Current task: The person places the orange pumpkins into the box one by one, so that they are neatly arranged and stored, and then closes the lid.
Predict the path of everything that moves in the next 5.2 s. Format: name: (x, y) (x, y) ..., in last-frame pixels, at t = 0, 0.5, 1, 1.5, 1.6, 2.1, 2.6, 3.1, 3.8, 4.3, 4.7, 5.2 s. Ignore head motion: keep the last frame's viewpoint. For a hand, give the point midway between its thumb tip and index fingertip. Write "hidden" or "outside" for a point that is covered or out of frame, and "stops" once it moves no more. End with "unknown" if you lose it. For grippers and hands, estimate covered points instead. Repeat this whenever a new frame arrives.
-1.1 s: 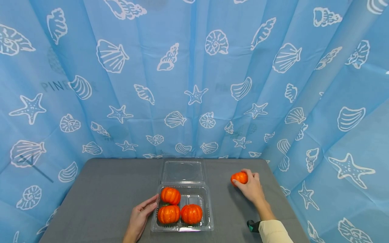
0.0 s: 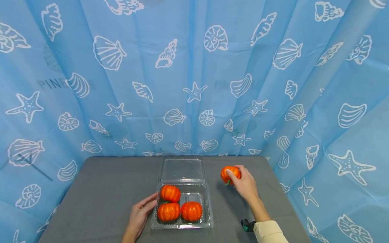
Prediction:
small orange pumpkin: (230, 174) (222, 175) (212, 179) (204, 183) (202, 184) (195, 189) (193, 191) stops
right hand: (234, 169) (227, 172) (217, 176) (208, 181) (206, 182) (200, 188) (198, 189) (198, 190) (209, 179) stops

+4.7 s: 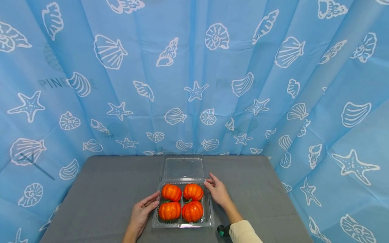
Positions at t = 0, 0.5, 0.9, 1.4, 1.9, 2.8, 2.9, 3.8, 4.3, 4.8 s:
small orange pumpkin: (193, 192) (193, 192) (193, 192) (193, 192) (193, 192) (193, 192) (193, 192) (193, 192) (195, 189) (195, 185)
right hand: (211, 178) (210, 178) (211, 176) (210, 175) (210, 176) (212, 181) (212, 181) (213, 189) (215, 197) (215, 196)

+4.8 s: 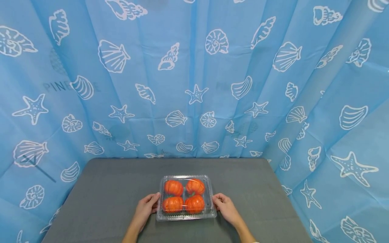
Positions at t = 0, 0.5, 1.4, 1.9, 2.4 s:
small orange pumpkin: (195, 187) (196, 179) stops
clear plastic box with hinged lid: (186, 197) (187, 187) stops
left hand: (164, 195) (165, 198) (166, 207) stops

